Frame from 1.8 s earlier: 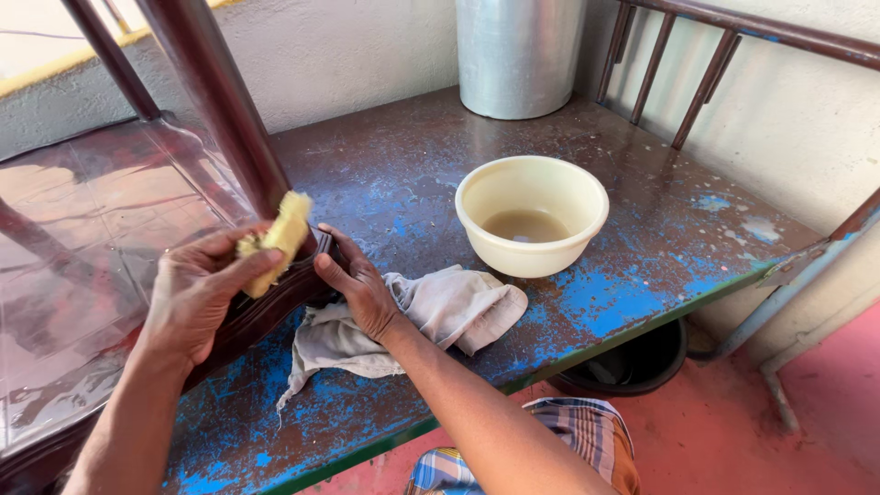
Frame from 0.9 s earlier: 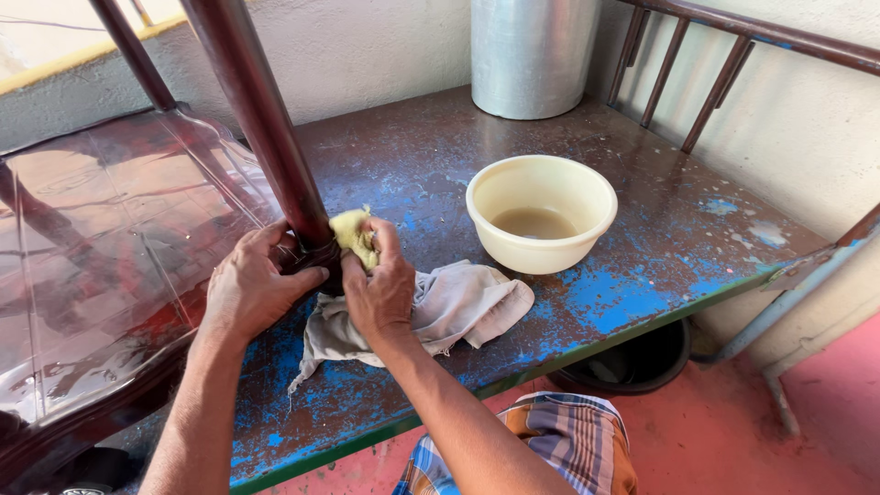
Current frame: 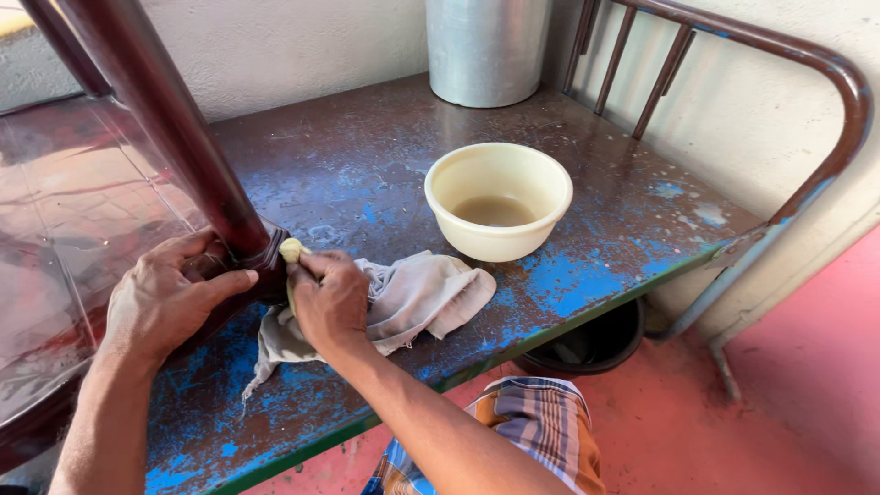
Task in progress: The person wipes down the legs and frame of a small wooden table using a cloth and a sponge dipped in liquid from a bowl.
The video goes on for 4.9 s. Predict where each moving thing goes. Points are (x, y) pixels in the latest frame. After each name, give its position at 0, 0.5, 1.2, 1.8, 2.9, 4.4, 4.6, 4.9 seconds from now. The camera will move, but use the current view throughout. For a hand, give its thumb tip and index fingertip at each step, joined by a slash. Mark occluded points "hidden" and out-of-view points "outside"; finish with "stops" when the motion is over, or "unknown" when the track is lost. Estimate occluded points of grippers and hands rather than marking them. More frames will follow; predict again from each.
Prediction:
yellow sponge: (293, 256) (296, 237) (297, 243) (297, 250) (274, 251) (281, 252) (262, 242) (292, 242)
small dark red wooden table: (103, 213) (98, 216) (83, 220) (73, 237) (72, 238) (63, 232) stops
left hand: (255, 278)/(239, 239) (263, 277)/(232, 238) (264, 279)/(222, 237) (254, 306)/(219, 241) (252, 308)/(221, 243) (251, 279)/(244, 256) stops
right hand: (298, 263)/(302, 255) (294, 250)/(297, 238) (297, 254)/(295, 241) (292, 259)/(296, 246) (295, 259)/(271, 242) (279, 246)/(269, 238) (281, 233)/(272, 227) (291, 231)/(294, 219)

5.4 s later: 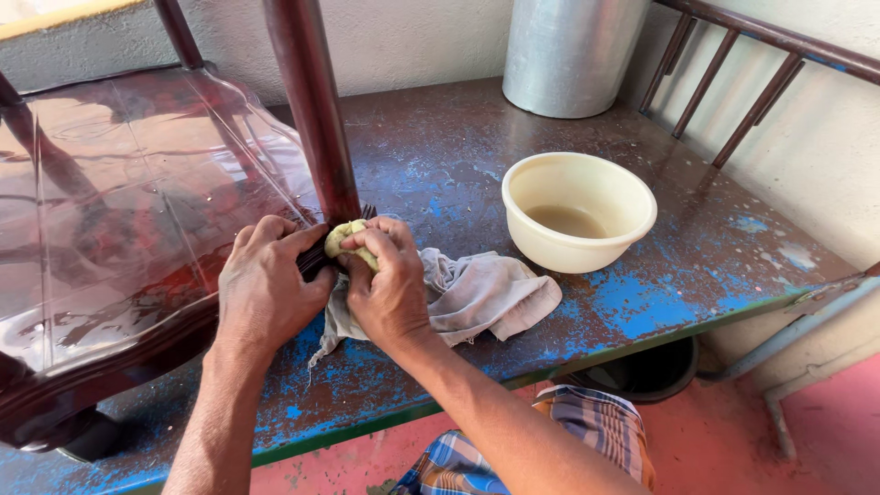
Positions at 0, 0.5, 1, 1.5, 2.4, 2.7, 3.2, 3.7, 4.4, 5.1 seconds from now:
yellow sponge: (352, 242) (366, 228) (346, 279) (337, 262) (320, 269) (322, 301) (323, 302) (340, 294) (364, 262) (351, 297)
small dark red wooden table: (179, 190) (222, 171) (193, 176) (159, 194) (155, 199) (157, 199) (154, 200) (151, 195) (159, 203) (152, 199)
left hand: (330, 270)/(323, 225) (317, 277)/(305, 229) (314, 277)/(292, 230) (285, 295)/(264, 251) (281, 298)/(258, 257) (286, 296)/(261, 257) (291, 295)/(265, 256) (291, 296)/(265, 253) (298, 296)/(273, 257) (337, 319)/(302, 295)
right hand: (356, 251)/(358, 240) (369, 222)/(375, 219) (354, 248)/(360, 246) (339, 241)/(347, 239) (326, 258)/(332, 255) (333, 275)/(336, 276) (330, 274)/(323, 275) (345, 266)/(342, 270) (361, 246)/(366, 237) (340, 260)/(335, 249)

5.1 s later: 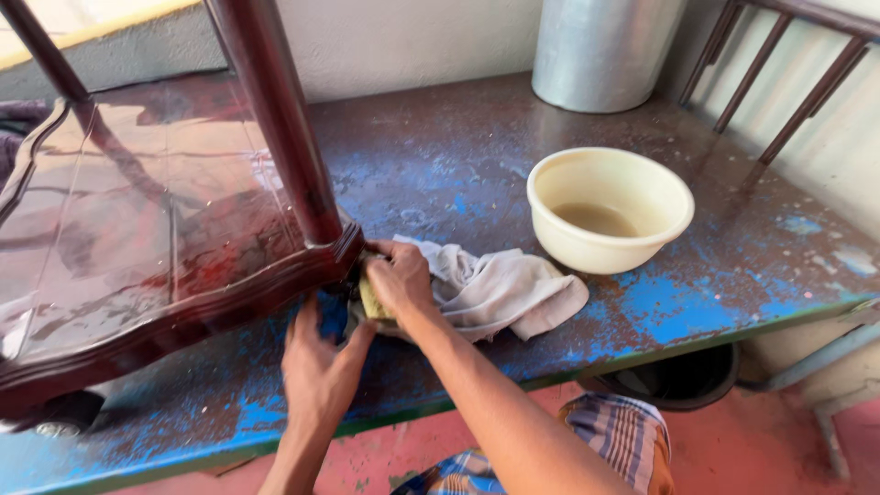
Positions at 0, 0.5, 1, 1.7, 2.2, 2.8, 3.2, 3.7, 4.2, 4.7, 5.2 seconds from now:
yellow sponge: (373, 293) (365, 302) (362, 310) (342, 319) (316, 300) (316, 315) (357, 280) (343, 282) (330, 299) (340, 284) (337, 287)
small dark red wooden table: (186, 195) (189, 203) (184, 207) (245, 199) (201, 196) (194, 192) (192, 188) (188, 199) stops
left hand: (357, 314)/(325, 290) (352, 295)/(345, 275) (348, 296)/(342, 274) (320, 300)/(319, 278) (287, 284)/(304, 275) (292, 280)/(308, 272) (302, 291)/(317, 278) (291, 283)/(311, 270) stops
right hand: (362, 256)/(358, 245) (365, 265)/(360, 259) (360, 270)/(358, 263) (346, 279)/(348, 275) (331, 328)/(310, 310) (338, 316)/(322, 303) (350, 262)/(335, 240) (320, 303)/(343, 252) (325, 305)/(337, 246) (305, 296)/(329, 273) (314, 297)/(331, 261)

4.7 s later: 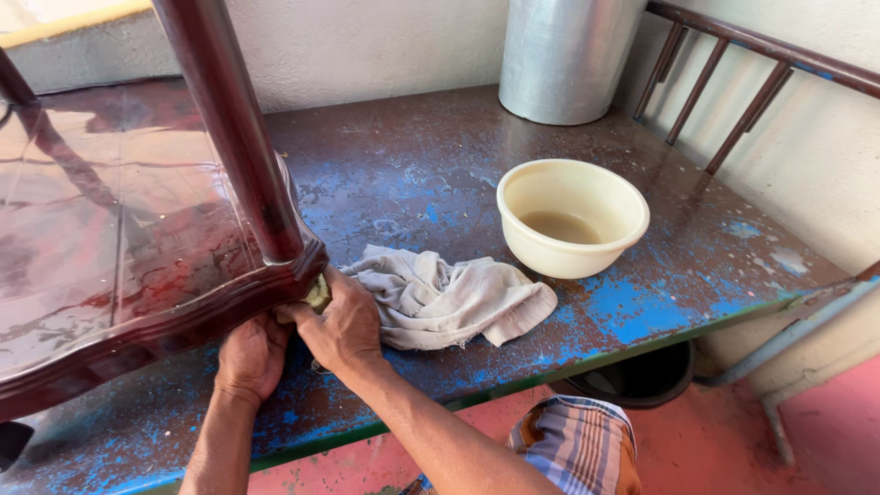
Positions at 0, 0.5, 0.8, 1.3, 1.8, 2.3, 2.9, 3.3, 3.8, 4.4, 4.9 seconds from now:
yellow sponge: (316, 292) (314, 294) (343, 280) (285, 259) (245, 269) (254, 260) (266, 269) (283, 275) (254, 261) (263, 257) (246, 250)
small dark red wooden table: (146, 206) (148, 207) (148, 208) (146, 207) (146, 207) (146, 207) (146, 207) (146, 207) (149, 206) (151, 206) (187, 196)
left hand: (257, 292)/(275, 280) (261, 291)/(282, 279) (286, 308)/(297, 296) (253, 301)/(255, 301) (215, 222)/(239, 252) (239, 218)/(248, 250) (253, 247)/(261, 247) (263, 247)/(261, 248) (227, 249)/(228, 229) (275, 251)/(248, 230) (258, 256)/(237, 231)
right hand: (280, 304)/(305, 280) (290, 304)/(307, 269) (335, 295)/(338, 269) (280, 262)/(281, 225) (267, 294)/(246, 280) (243, 268)/(252, 273) (282, 269)/(278, 258) (277, 282)/(299, 204) (301, 268)/(300, 211) (272, 313)/(305, 214) (266, 293)/(303, 216)

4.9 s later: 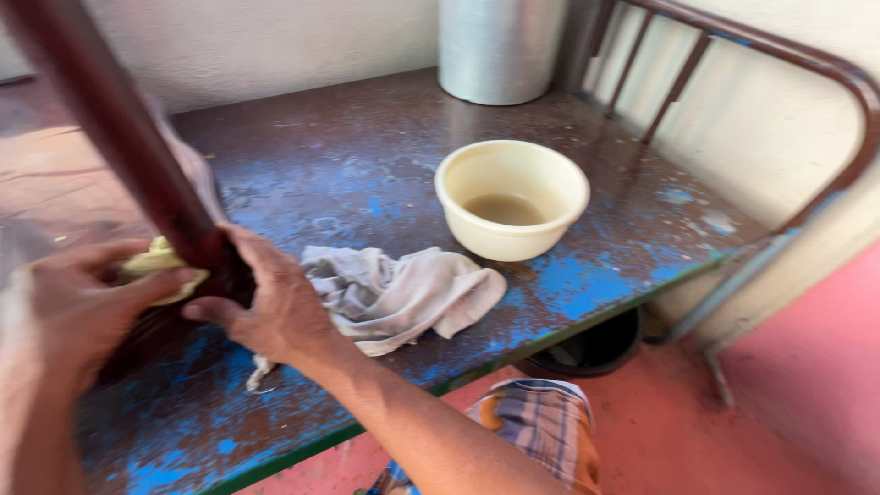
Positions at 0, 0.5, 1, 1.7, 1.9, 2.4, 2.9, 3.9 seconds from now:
yellow sponge: (162, 267) (169, 277) (152, 263) (140, 268) (155, 272) (182, 270) (161, 270) (186, 260)
small dark red wooden table: (76, 213) (37, 219) (39, 221) (25, 230) (27, 228) (28, 228) (38, 218) (23, 228)
left hand: (176, 271)/(149, 247) (180, 283)/(171, 275) (160, 282)/(150, 266) (164, 266)/(136, 253) (163, 288)/(147, 287) (198, 271)/(166, 262) (168, 279)/(156, 258) (201, 271)/(170, 241)
right hand: (182, 314)/(220, 224) (195, 307)/(221, 227) (197, 317)/(215, 233) (199, 319)/(212, 234) (200, 317)/(216, 233) stops

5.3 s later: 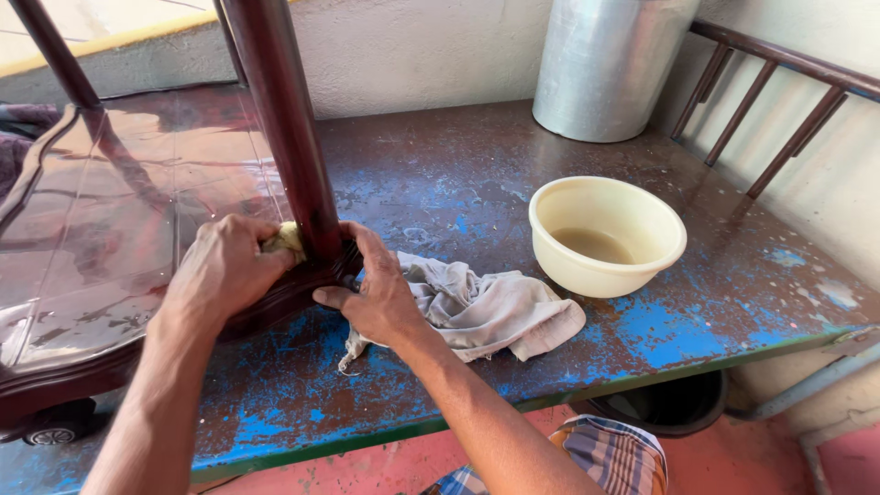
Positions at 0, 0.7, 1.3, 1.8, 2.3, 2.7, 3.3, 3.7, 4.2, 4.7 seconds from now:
yellow sponge: (285, 241) (267, 177) (260, 125) (301, 218) outside (242, 49) outside outside (294, 129) (236, 39)
small dark red wooden table: (193, 209) (183, 212) (208, 196) (196, 204) (206, 200) (223, 196) (194, 195) (185, 200) (186, 198) (172, 189)
left hand: (284, 251)/(282, 238) (263, 182)/(259, 173) (256, 140)/(232, 137) (299, 217)/(272, 206) outside (253, 78)/(198, 33) outside outside (318, 135)/(268, 129) (293, 49)/(224, 17)
right hand: (317, 296)/(338, 225) (316, 296)/(342, 224) (313, 295)/(341, 219) (315, 299)/(341, 225) (313, 300)/(340, 225) (290, 263)/(338, 194) (268, 189)/(297, 131) (268, 191)/(302, 132) (285, 186)/(278, 134) (269, 188)/(290, 118)

